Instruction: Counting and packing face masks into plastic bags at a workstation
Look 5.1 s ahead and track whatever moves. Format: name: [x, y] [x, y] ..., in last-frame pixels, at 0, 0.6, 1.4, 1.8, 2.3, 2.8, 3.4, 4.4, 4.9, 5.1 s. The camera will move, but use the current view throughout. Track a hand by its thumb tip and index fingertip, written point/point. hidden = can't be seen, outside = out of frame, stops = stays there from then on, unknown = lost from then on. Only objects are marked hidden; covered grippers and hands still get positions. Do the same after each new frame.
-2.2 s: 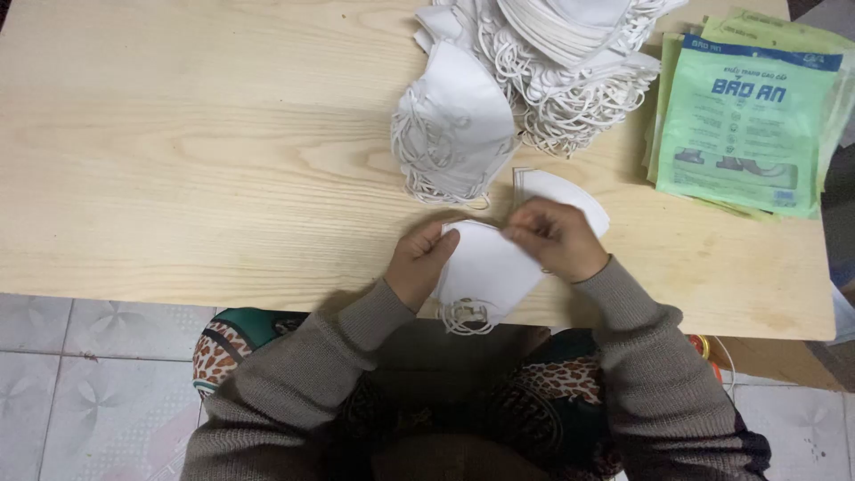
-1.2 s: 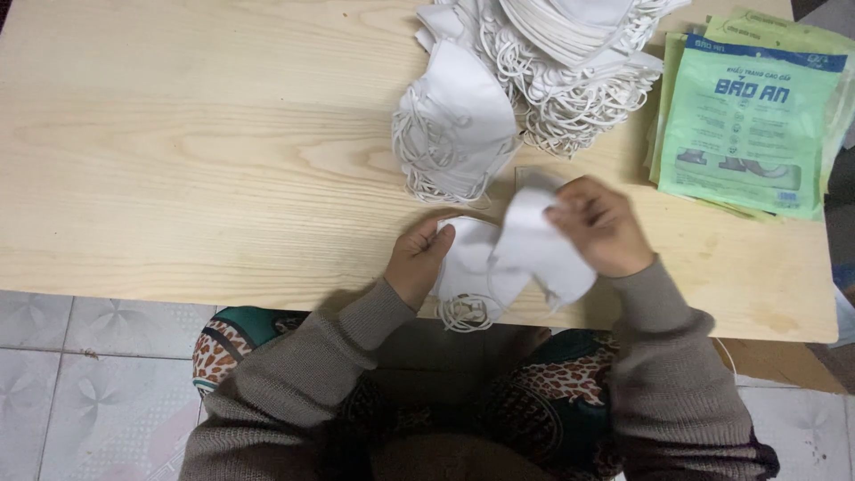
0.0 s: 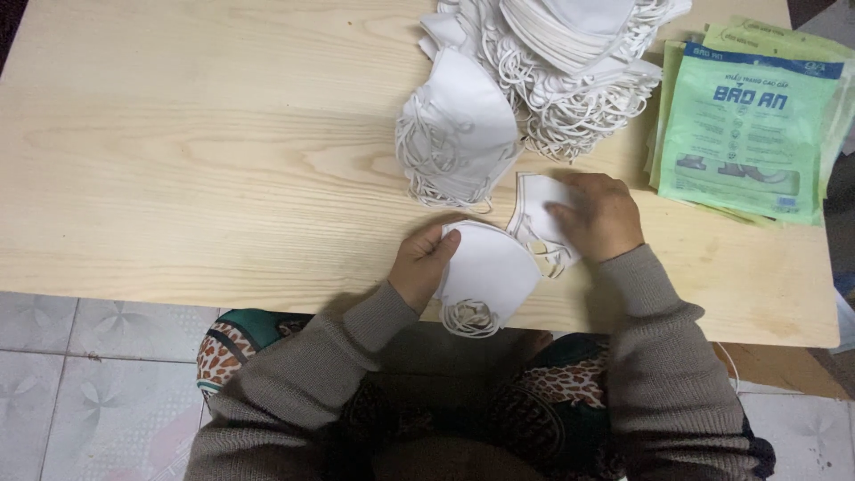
white folded face mask: [548, 214] [550, 216] [486, 270] [484, 272] hidden hidden hidden hidden hidden hidden
white folded face mask: hidden hidden [562, 212] [562, 212] [551, 217] [562, 216] [493, 272] hidden hidden hidden
white folded face mask: hidden hidden hidden hidden hidden hidden [559, 209] [548, 217] [526, 270] [501, 274]
left hand: [446, 233]/[456, 231] [446, 234]/[455, 238] [451, 226]/[464, 226] [457, 232]/[466, 229] [447, 238]/[455, 237] [456, 233]/[466, 232] [451, 225]/[467, 232] [463, 237]/[471, 230] [462, 246]/[463, 238] [457, 236]/[466, 233]
right hand: [544, 203]/[558, 176] [553, 217]/[568, 195] [497, 267]/[501, 233] [487, 271]/[492, 238] [558, 218]/[573, 184] [581, 215]/[590, 201] [505, 263]/[507, 229] [558, 209]/[566, 200] [536, 252]/[534, 219] [509, 255]/[509, 225]

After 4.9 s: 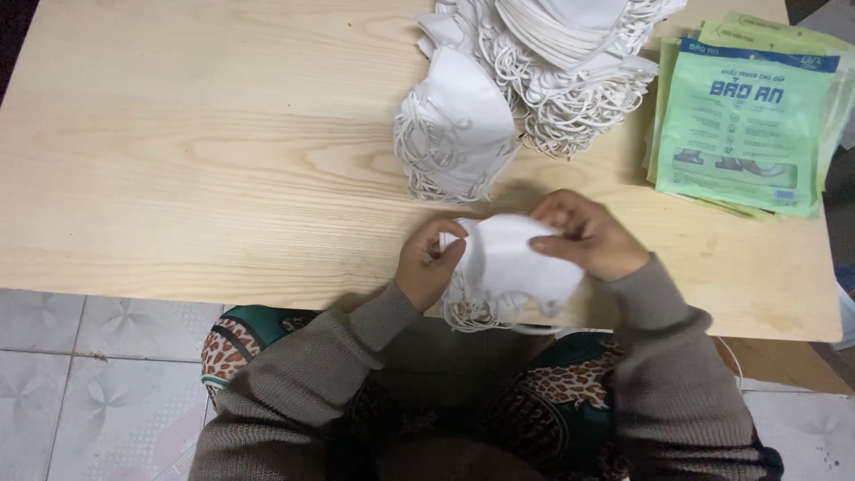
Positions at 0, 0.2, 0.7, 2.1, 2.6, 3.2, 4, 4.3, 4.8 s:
stack of white face masks: [474, 278] [492, 274] [488, 273] [502, 256] [503, 252] [479, 248] [450, 264] [444, 273] [450, 272]
white folded face mask: [522, 265] [499, 269] hidden hidden hidden hidden hidden hidden hidden
left hand: [461, 242]/[461, 234] [455, 232]/[464, 229] [457, 234]/[465, 221] [463, 242]/[479, 209] [457, 236]/[460, 196] [465, 231]/[466, 213] [402, 204]/[427, 206] [409, 192]/[438, 203] [417, 196]/[444, 208]
right hand: [532, 246]/[531, 214] [506, 251]/[506, 221] [509, 215]/[515, 198] [494, 266]/[499, 240] [501, 261]/[510, 236] [559, 224]/[536, 202] [455, 288]/[464, 267] [484, 275]/[474, 250] [481, 275]/[476, 230]

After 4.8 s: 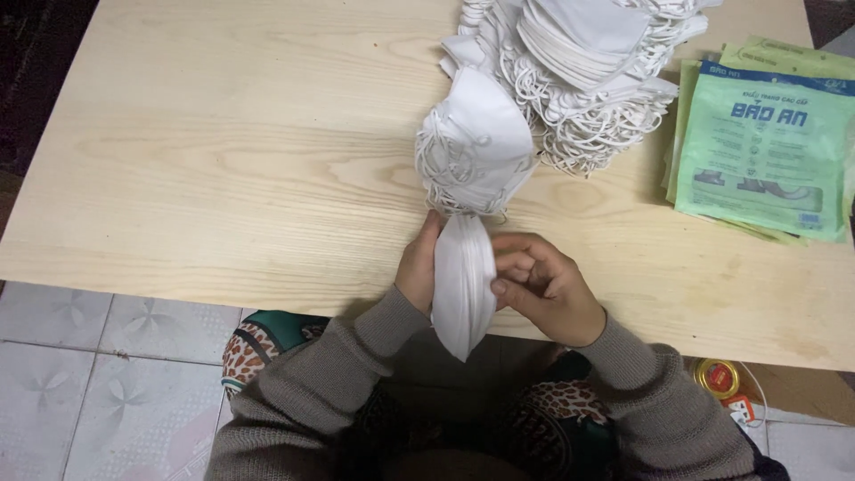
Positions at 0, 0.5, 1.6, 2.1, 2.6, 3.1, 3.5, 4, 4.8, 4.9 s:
right hand: [495, 288]/[491, 243] [476, 306]/[477, 269] [485, 294]/[481, 266] [487, 287]/[473, 266] [489, 291]/[477, 256] [484, 297]/[476, 258] [479, 298]/[474, 259] [492, 285]/[477, 250] [474, 296]/[471, 252] [476, 297]/[473, 252]

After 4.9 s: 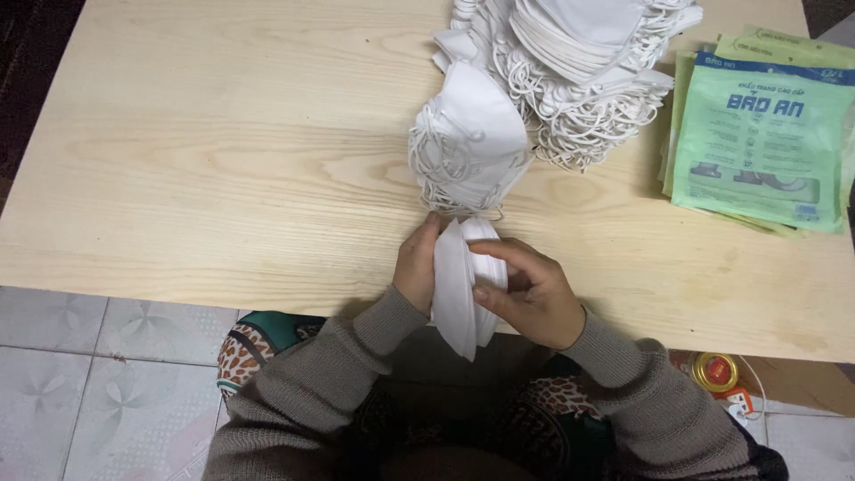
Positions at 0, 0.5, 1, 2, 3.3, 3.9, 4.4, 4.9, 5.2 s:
stack of white face masks: [468, 286] [467, 286] [468, 288] [471, 243] [305, 211] [299, 221] [443, 252] [610, 242] [658, 226]
green Bao An plastic bag: [763, 140] [763, 140] [763, 140] [763, 140] [742, 144] [564, 248] [560, 255] [524, 254] [493, 261]
left hand: [432, 209]/[457, 219] [434, 209]/[458, 215] [442, 218]/[452, 236] [469, 261]/[469, 223] [334, 243]/[319, 221] [326, 255]/[307, 217] [448, 287]/[443, 257] [517, 331]/[502, 256] [463, 358]/[462, 283]
right hand: [472, 293]/[468, 248] [471, 308]/[469, 250] [481, 296]/[499, 212] [483, 263]/[496, 194] [697, 224]/[692, 209] [493, 267]/[487, 222] [564, 314]/[535, 230] [591, 269]/[583, 242] [673, 237]/[672, 196]

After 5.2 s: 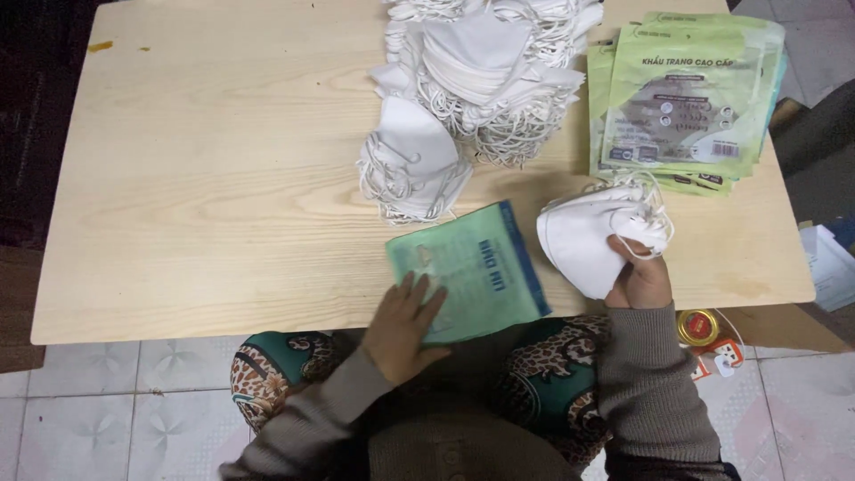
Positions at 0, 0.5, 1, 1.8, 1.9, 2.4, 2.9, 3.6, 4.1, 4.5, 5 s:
stack of white face masks: [601, 235] [582, 257] [517, 279] [452, 289] [452, 291] [445, 299] hidden hidden hidden hidden hidden
green Bao An plastic bag: [466, 271] [398, 285] [390, 267] [366, 278] [367, 277] [360, 271] [379, 281] [394, 297] [216, 174] [198, 122] [190, 113]
left hand: [449, 352]/[445, 289] [407, 319]/[390, 262] [435, 291]/[431, 263] [399, 271]/[403, 272] [400, 277]/[403, 273] [421, 289]/[413, 273] [439, 308]/[432, 290] [347, 309]/[354, 279] [187, 226]/[164, 210] [204, 160]/[214, 121] [202, 165]/[216, 129]
right hand: [612, 244]/[612, 210] [583, 251]/[592, 226] [506, 290]/[519, 260] [446, 289]/[449, 266] [443, 285]/[442, 266] [423, 302]/[419, 276] [417, 302]/[410, 272] [410, 290]/[397, 256] [421, 252]/[416, 231] [423, 267]/[416, 252] [421, 273]/[414, 258]

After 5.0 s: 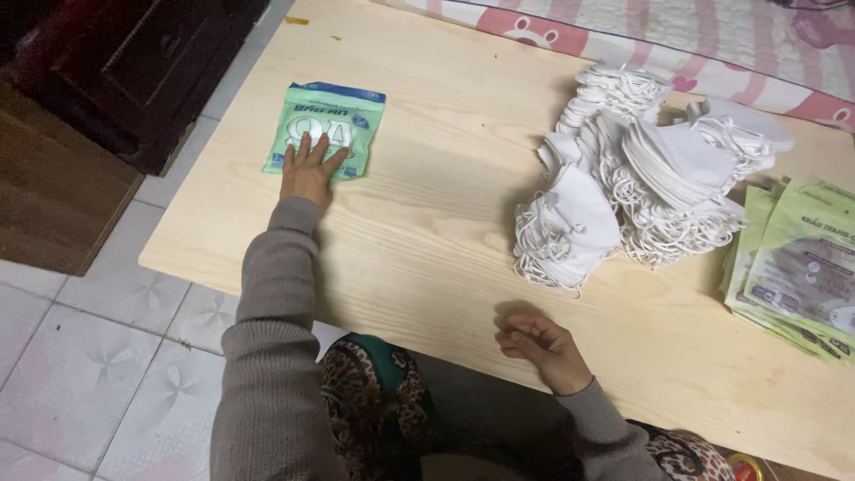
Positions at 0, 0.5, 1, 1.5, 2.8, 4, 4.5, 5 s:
white folded face mask: hidden hidden hidden [560, 202] [570, 209] [514, 268] [505, 265] [536, 301]
small bunch of white face masks: [565, 227] [565, 227] [565, 227] [565, 227] [565, 227] [574, 222] [588, 223] [646, 300]
left hand: [323, 180]/[347, 152] [345, 122]/[329, 102] [361, 138]/[345, 112] [458, 160]/[448, 136] [509, 225]/[510, 215] [497, 237]/[510, 230] [492, 236]/[496, 233] [526, 265]/[538, 261]
right hand: [512, 336]/[506, 319] [529, 337]/[521, 322] [534, 331]/[525, 316] [585, 227]/[603, 214] [597, 232]/[609, 222] [589, 231]/[624, 214] [614, 231]/[635, 220] [664, 286]/[682, 269]

